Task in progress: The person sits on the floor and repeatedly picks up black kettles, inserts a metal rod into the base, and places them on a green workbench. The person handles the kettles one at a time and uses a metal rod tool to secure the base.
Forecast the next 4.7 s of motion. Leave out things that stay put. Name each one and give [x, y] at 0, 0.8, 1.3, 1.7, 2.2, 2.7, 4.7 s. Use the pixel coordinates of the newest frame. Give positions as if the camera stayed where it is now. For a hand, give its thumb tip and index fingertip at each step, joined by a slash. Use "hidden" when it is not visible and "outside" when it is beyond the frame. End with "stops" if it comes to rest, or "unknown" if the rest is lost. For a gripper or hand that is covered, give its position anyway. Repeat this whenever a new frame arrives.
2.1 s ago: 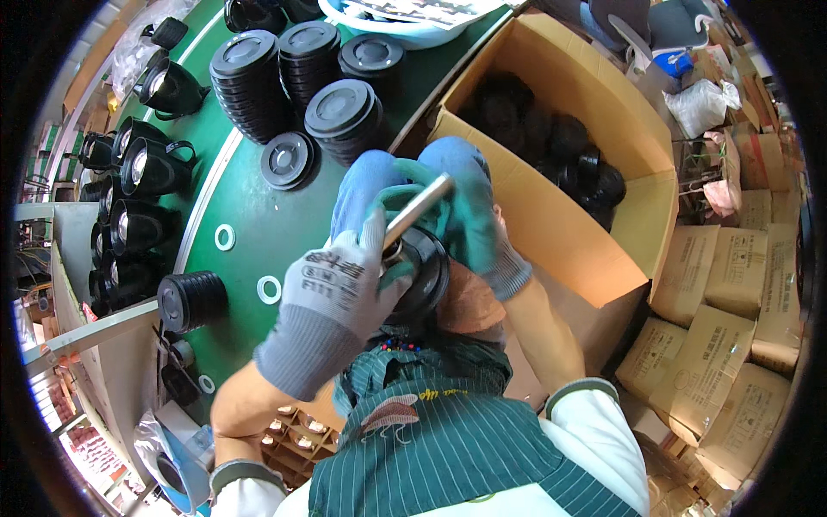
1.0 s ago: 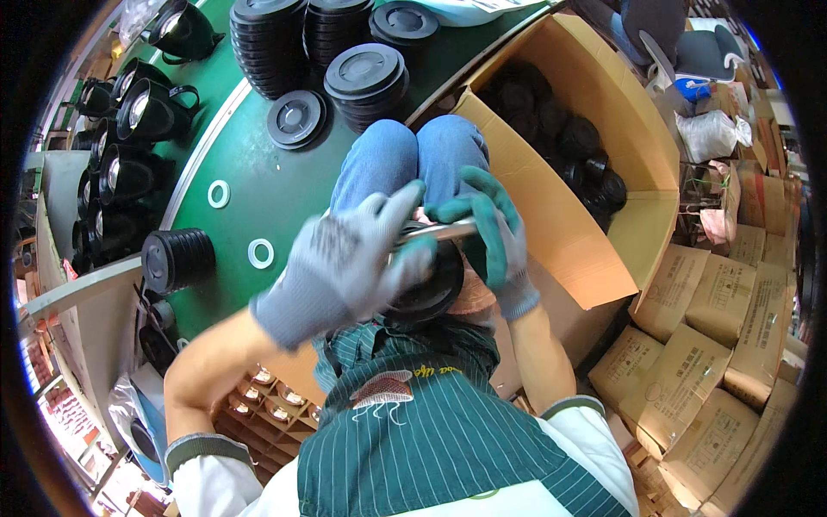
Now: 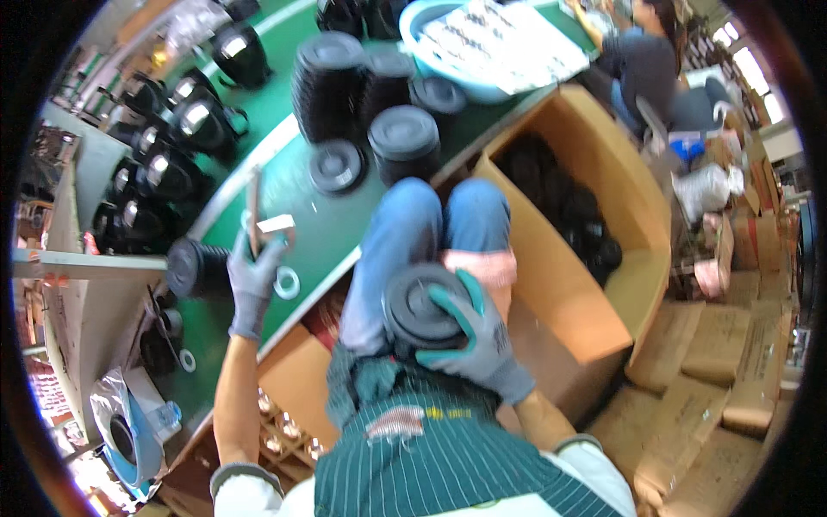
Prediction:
black kettle: [425, 313] [190, 101] [315, 30] stops
black kettle: [239, 54] [239, 54] [239, 54] [233, 52] [228, 179] [315, 282] [325, 265]
round black base cap: [337, 167] [337, 167] [337, 167] [337, 167] [337, 167] [337, 167] [396, 236]
left hand: [280, 239]/[271, 220] [196, 171]/[162, 158] [306, 43]/[296, 25] [235, 57]/[231, 44] [162, 217]/[167, 174] [276, 317]/[260, 282] [278, 276]/[296, 259]
right hand: [426, 363]/[439, 291] [341, 141]/[315, 126] [398, 199]/[364, 203] [382, 229]/[367, 212] [285, 203]/[245, 142] [343, 303]/[345, 239] [387, 301]/[392, 184]

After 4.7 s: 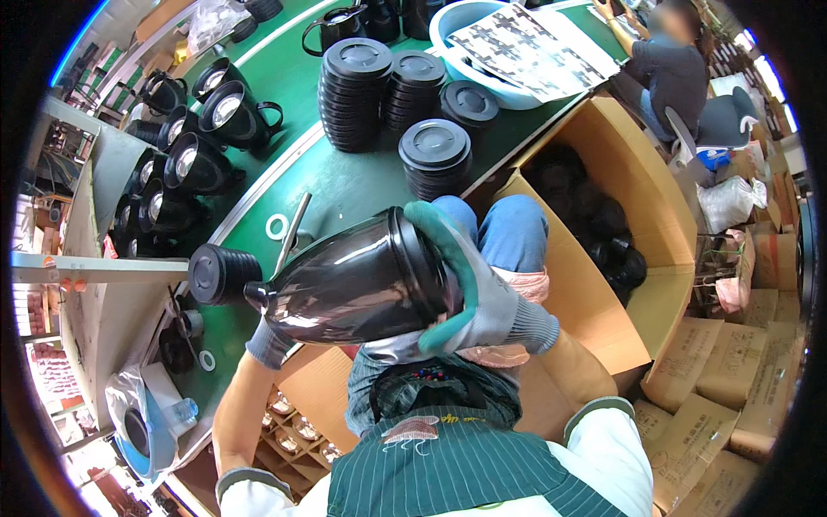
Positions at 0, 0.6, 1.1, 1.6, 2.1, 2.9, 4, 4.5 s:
black kettle: [351, 282] [346, 302] [338, 331] [357, 281] [331, 358] [368, 288] [353, 284] [347, 289]
round black base cap: [428, 268] [389, 297] [377, 330] [417, 250] [343, 368] [453, 253] [420, 275] [397, 283]
left hand: [303, 290]/[322, 271] [327, 289]/[351, 274] [368, 315]/[404, 296] [327, 288]/[337, 258] [380, 361]/[410, 303] [326, 294]/[299, 253] [307, 290]/[311, 275] [310, 300]/[303, 270]
right hand: [416, 332]/[424, 208] [382, 363]/[363, 279] [392, 398]/[345, 356] [436, 293]/[438, 187] [370, 433]/[308, 391] [447, 237]/[422, 191] [435, 361]/[426, 204] [426, 361]/[399, 220]

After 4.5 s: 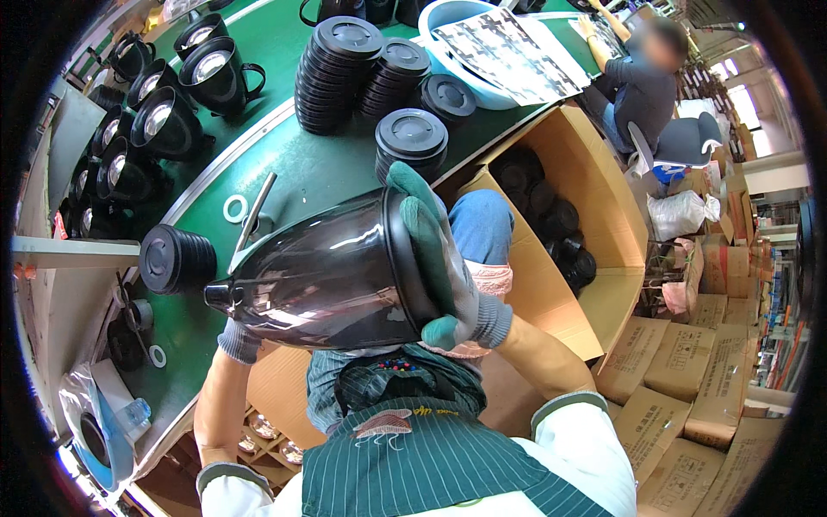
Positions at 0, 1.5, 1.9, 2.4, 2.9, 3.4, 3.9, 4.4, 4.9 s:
metal T-handle wrench: [256, 216] [256, 216] [256, 216] [256, 209] [361, 223] [452, 287] [450, 310] [458, 304] [438, 273]
black kettle: [326, 274] [480, 280] [459, 317] [431, 320] [424, 333] stops
round black base cap: [413, 265] hidden [490, 270] [443, 295] [441, 334] stops
left hand: [273, 285]/[267, 253] [451, 377]/[468, 243] [324, 284]/[323, 249] [264, 232]/[240, 205] [339, 263]/[339, 212] [432, 318]/[427, 271] [453, 282]/[433, 290] [530, 272]/[505, 271] [439, 313]/[409, 290]
right hand: [427, 349]/[407, 201] [487, 259]/[459, 251] [484, 313]/[469, 258] [423, 357]/[439, 271] [487, 309]/[478, 254] [489, 242]/[443, 225] [528, 309]/[504, 348] [417, 407]/[419, 386] [480, 421]/[459, 390]

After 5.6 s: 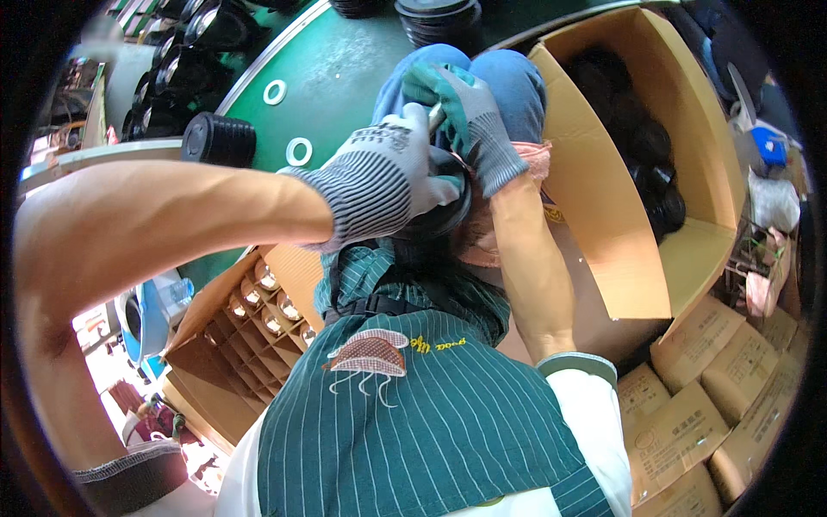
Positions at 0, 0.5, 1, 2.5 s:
metal T-handle wrench: [435, 123] [450, 157] [448, 115] [251, 47]
black kettle: [437, 211] [437, 211] [437, 211] outside
left hand: [455, 191]/[411, 133] [429, 211]/[454, 141] [425, 171]/[437, 103] outside
right hand: [424, 66]/[409, 76] [481, 114]/[468, 103] [457, 185]/[489, 127] [374, 41]/[359, 46]

